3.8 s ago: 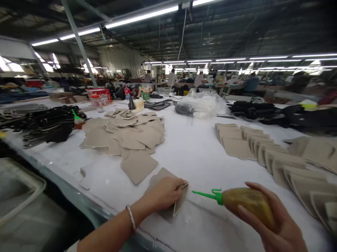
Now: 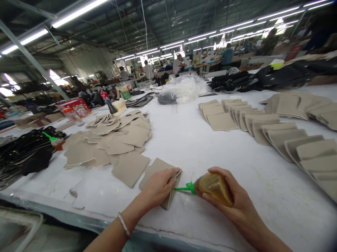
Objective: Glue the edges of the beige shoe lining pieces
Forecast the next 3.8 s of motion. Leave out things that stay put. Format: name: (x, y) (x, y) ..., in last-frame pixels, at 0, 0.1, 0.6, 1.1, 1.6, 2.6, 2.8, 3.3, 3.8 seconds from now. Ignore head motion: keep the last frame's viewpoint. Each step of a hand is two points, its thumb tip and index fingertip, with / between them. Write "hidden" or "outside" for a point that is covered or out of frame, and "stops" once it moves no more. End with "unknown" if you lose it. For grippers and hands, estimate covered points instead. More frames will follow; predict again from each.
glue bottle with green nozzle: (212, 188) (208, 198) (211, 190) (208, 197) (212, 188) (213, 182) stops
right hand: (206, 193)/(209, 175) (204, 196)/(206, 177) (202, 194)/(205, 175) (202, 200)/(204, 178) (205, 189)/(208, 171) (211, 185)/(211, 170) (209, 184)/(212, 168) (207, 185)/(212, 169) (206, 187)/(211, 170)

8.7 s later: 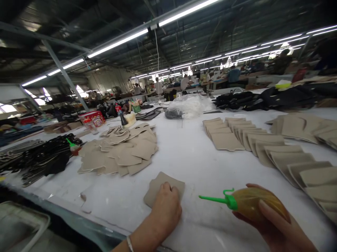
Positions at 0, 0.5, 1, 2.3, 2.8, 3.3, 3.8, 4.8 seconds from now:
glue bottle with green nozzle: (255, 206) (235, 193) (204, 188) (208, 193) (206, 209) (207, 206) (207, 210) (212, 194)
left hand: (174, 204)/(176, 197) (172, 192)/(177, 192) (173, 191)/(183, 185) (173, 192)/(182, 189) (174, 191)/(182, 186) (175, 192)/(182, 186) (176, 193)/(182, 186) (175, 190)/(183, 187)
right hand: (257, 201)/(249, 186) (233, 190)/(235, 177) (201, 189)/(200, 174) (202, 194)/(207, 179) (203, 206)/(204, 189) (203, 211)/(205, 193) (204, 213)/(205, 193) (208, 198)/(209, 182)

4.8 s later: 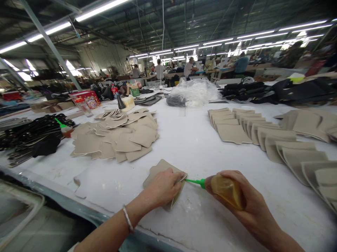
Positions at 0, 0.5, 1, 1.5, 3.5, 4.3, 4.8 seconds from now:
glue bottle with green nozzle: (224, 190) (226, 188) (224, 192) (222, 207) hidden hidden (294, 194)
beige shoe lining piece: (165, 182) (165, 182) (165, 183) (165, 183) (237, 135) stops
beige shoe lining piece: hidden hidden hidden hidden (144, 135) (176, 176) (177, 179)
left hand: (178, 180)/(187, 177) (178, 181)/(186, 175) (178, 182)/(186, 175) (178, 182)/(184, 173) (166, 143)/(160, 132) (167, 172)/(168, 158) (194, 193)/(192, 183)
right hand: (219, 193)/(222, 176) (220, 194)/(225, 177) (217, 194)/(222, 179) (217, 205)/(221, 189) unknown

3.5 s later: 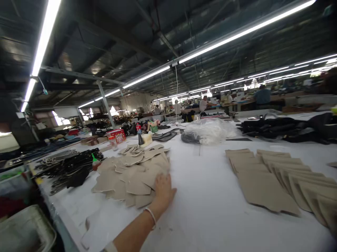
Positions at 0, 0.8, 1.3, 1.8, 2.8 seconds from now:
beige shoe lining piece: (155, 176) (187, 246) outside outside outside
left hand: (176, 191)/(170, 176) (172, 235)/(176, 212) outside outside outside

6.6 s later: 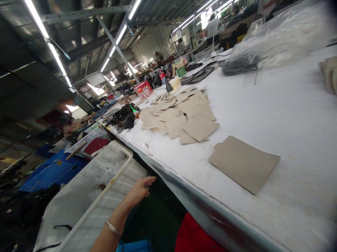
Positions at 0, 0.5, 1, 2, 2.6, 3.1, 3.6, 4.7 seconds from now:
left hand: (151, 193)/(156, 181) (246, 174)/(238, 154) (261, 176)/(256, 169) (258, 167)/(275, 167) (259, 166)/(287, 164) (262, 168)/(285, 163) (264, 169)/(283, 166) (269, 171)/(277, 163)

